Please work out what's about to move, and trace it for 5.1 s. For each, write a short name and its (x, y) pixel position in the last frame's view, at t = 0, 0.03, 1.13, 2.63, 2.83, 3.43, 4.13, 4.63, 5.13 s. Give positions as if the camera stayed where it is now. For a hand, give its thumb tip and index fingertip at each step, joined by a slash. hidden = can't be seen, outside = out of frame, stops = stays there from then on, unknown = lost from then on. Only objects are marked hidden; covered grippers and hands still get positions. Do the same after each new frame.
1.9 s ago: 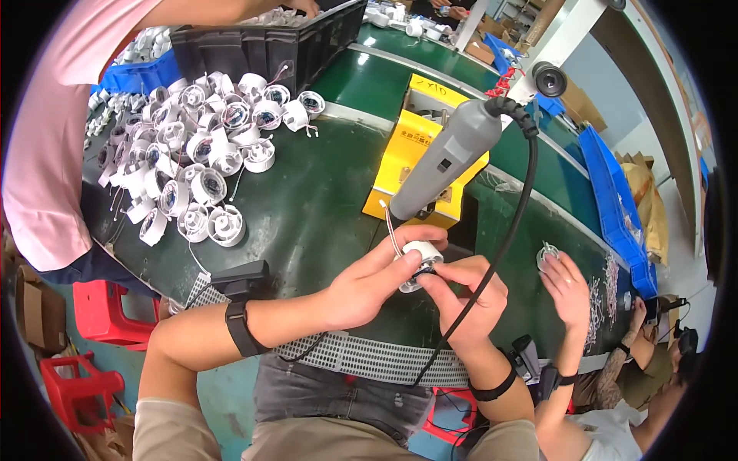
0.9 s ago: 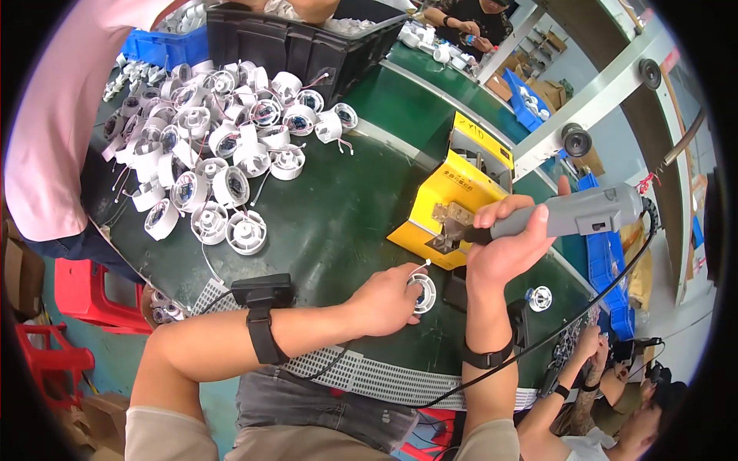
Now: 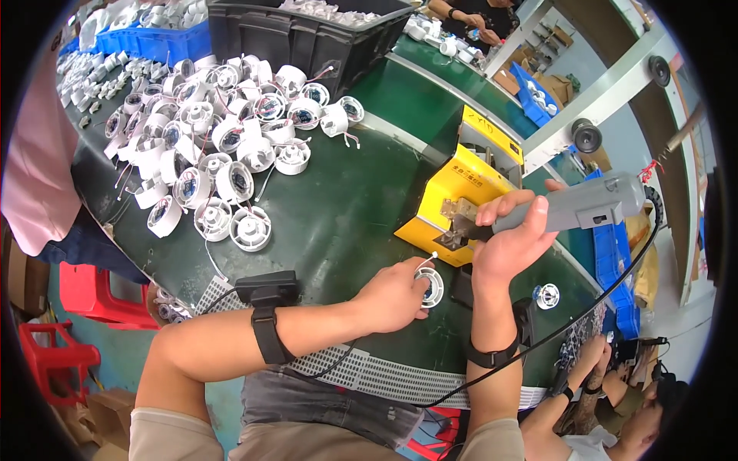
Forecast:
grey electric screwdriver: (562, 209) (563, 212) (547, 275) (564, 209) (563, 211) (549, 264) (541, 264) (545, 277) (515, 216)
round white housing with wires: (427, 287) (426, 287) (423, 285) (422, 286) (421, 282) (423, 283) (422, 282) (411, 281) (378, 231)
left hand: (427, 282)/(428, 274) (427, 282)/(428, 273) (425, 277)/(427, 271) (424, 277)/(425, 271) (423, 276)/(425, 269) (425, 275)/(427, 270) (423, 273)/(427, 272) (420, 274)/(425, 269) (348, 176)/(333, 160)
right hand: (543, 200)/(546, 176) (542, 203)/(545, 178) (534, 280)/(527, 232) (551, 198)/(534, 173) (547, 204)/(529, 179) (540, 266)/(518, 223) (535, 266)/(511, 228) (494, 292)/(484, 238) (533, 300)/(553, 292)

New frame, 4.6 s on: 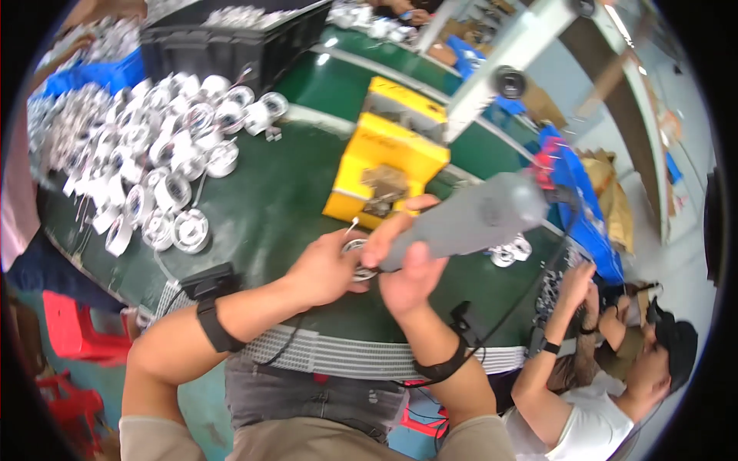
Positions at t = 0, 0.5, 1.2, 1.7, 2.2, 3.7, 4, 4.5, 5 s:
grey electric screwdriver: (461, 221) (410, 162) (410, 162) (410, 162) (410, 162) (427, 170) (486, 149) (476, 146) (482, 207)
round white housing with wires: (359, 259) (312, 215) (240, 142) stops
round white housing with wires: (502, 254) (503, 249) (380, 282) (381, 254) (382, 261) (363, 266) (365, 264) (364, 260) (362, 257)
left hand: (360, 249)/(367, 244) (264, 165)/(250, 153) (378, 243)/(401, 270) (372, 248)/(394, 223) (371, 259)/(402, 237) (366, 261)/(369, 250) (364, 259)/(369, 249) (363, 255)/(367, 249) (361, 250)/(367, 246)
right hand: (417, 249)/(407, 199) (495, 259)/(516, 248) (391, 299)/(401, 275) (404, 297)/(417, 261) (402, 276)/(398, 260) (389, 201)/(431, 158) (457, 143)/(476, 121) (442, 143)/(457, 122) (447, 204)/(457, 176)

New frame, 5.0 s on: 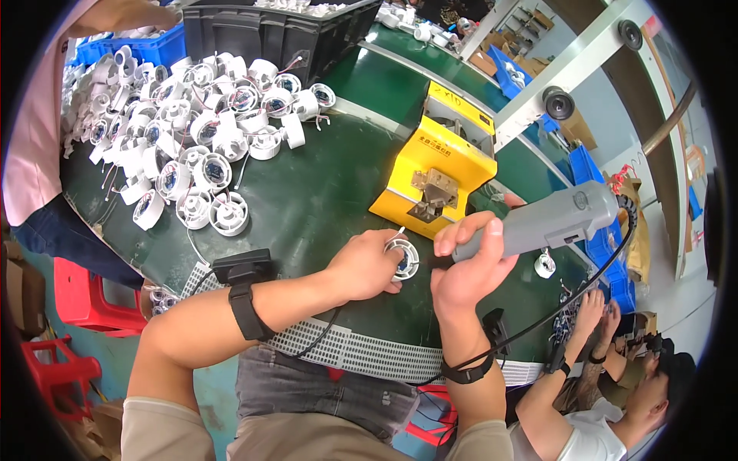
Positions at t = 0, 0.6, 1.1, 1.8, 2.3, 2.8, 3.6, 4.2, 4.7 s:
grey electric screwdriver: (534, 226) (519, 228) (511, 221) (457, 173) (457, 173) (457, 173) (457, 173) (457, 173) (515, 185)
round white housing with wires: (401, 259) (401, 260) (399, 258) (333, 208) (276, 164) stops
round white housing with wires: (544, 266) (544, 266) (544, 266) (529, 253) (447, 266) (429, 259) (430, 266) (431, 261) (404, 259)
left hand: (401, 252)/(405, 248) (403, 252)/(406, 251) (402, 251)/(404, 251) (345, 170)/(335, 144) (424, 306)/(463, 269) (422, 275)/(444, 226) (428, 280)/(449, 236) (435, 278)/(442, 230) (406, 257)/(414, 241)
right hand: (498, 218)/(507, 192) (475, 222)/(488, 193) (461, 227)/(472, 195) (522, 259)/(547, 241) (454, 269)/(452, 263) (440, 276)/(473, 249) (433, 286)/(443, 268) (437, 268)/(449, 242) (466, 185)/(493, 147)

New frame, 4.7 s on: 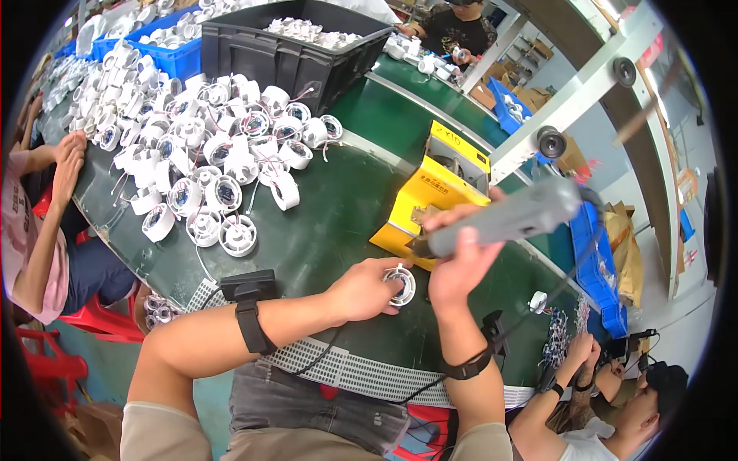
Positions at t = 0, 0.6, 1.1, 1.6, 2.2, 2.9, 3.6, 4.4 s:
grey electric screwdriver: (502, 220) (521, 201) (520, 200) (516, 211) (499, 246) (476, 245) (449, 206) (449, 206)
round white housing with wires: (398, 286) (399, 283) (399, 283) (397, 282) (396, 281) (354, 209) (300, 173) (300, 173)
round white housing with wires: (537, 302) (537, 302) (537, 302) (537, 302) (537, 302) (537, 302) (486, 300) (416, 282)
left hand: (401, 284)/(408, 269) (399, 279)/(404, 267) (398, 278)/(403, 269) (397, 277)/(403, 267) (397, 275)/(404, 269) (344, 217)/(351, 191) (399, 337)/(416, 311) (403, 277)/(423, 251)
right hand: (458, 220)/(484, 184) (510, 195)/(509, 173) (510, 194)/(508, 173) (506, 208)/(498, 188) (483, 249)/(473, 220) (500, 270)/(502, 241) (481, 298)/(484, 286) (429, 305)/(440, 293)

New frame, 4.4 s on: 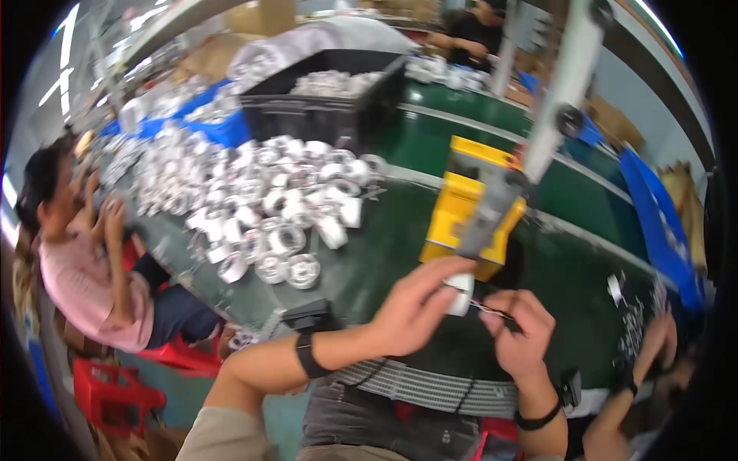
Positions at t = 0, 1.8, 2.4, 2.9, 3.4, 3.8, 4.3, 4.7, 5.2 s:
grey electric screwdriver: (491, 211) (491, 211) (491, 211) (491, 211) (491, 211) (534, 215) (554, 192) (551, 193) (537, 252)
round white housing with wires: (458, 294) (454, 299) (460, 313) (465, 316) (459, 310) (454, 304) stops
left hand: (451, 292)/(468, 264) (437, 272)/(467, 271) (455, 299)/(479, 288) (455, 305)/(483, 285) (464, 310)/(471, 286) (458, 301)/(468, 291) (458, 299)/(464, 289) stops
right hand: (484, 317)/(493, 304) (464, 320)/(474, 300) (459, 319)/(470, 312) (461, 319)/(485, 306) (478, 290)/(491, 271) (491, 215)/(515, 181) (533, 185)/(537, 167) (530, 187)/(534, 173) (528, 248)/(526, 224)

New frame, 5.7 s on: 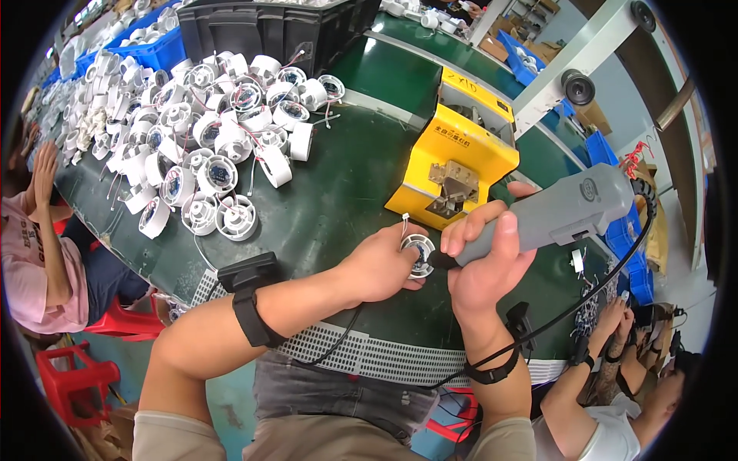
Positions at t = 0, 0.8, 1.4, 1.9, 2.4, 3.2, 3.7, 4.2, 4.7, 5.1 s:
grey electric screwdriver: (542, 217) (534, 171) (534, 171) (534, 171) (534, 171) (534, 171) (534, 171) (534, 171) (584, 161) (572, 145)
round white housing with wires: (416, 256) (284, 94) stops
round white housing with wires: (577, 260) (577, 260) (561, 245) (495, 272) (446, 247) (447, 259) (451, 268) (436, 265) (418, 259) (419, 259)
left hand: (416, 249)/(423, 240) (297, 124)/(267, 79) (372, 227)/(348, 224) (436, 324)/(463, 291) (438, 271)/(449, 216) (427, 238)/(453, 231) (444, 265)/(469, 229) (440, 262)/(445, 231) (420, 255)/(426, 243) (421, 255)/(425, 247)
right hand: (511, 213)/(508, 182) (561, 228)/(578, 226) (548, 246)/(564, 234) (480, 275)/(489, 250) (440, 305)/(471, 238) (478, 273)/(484, 264) (445, 278)/(454, 264) (450, 258)/(459, 234) (538, 153)/(539, 126) (538, 141)/(534, 120)

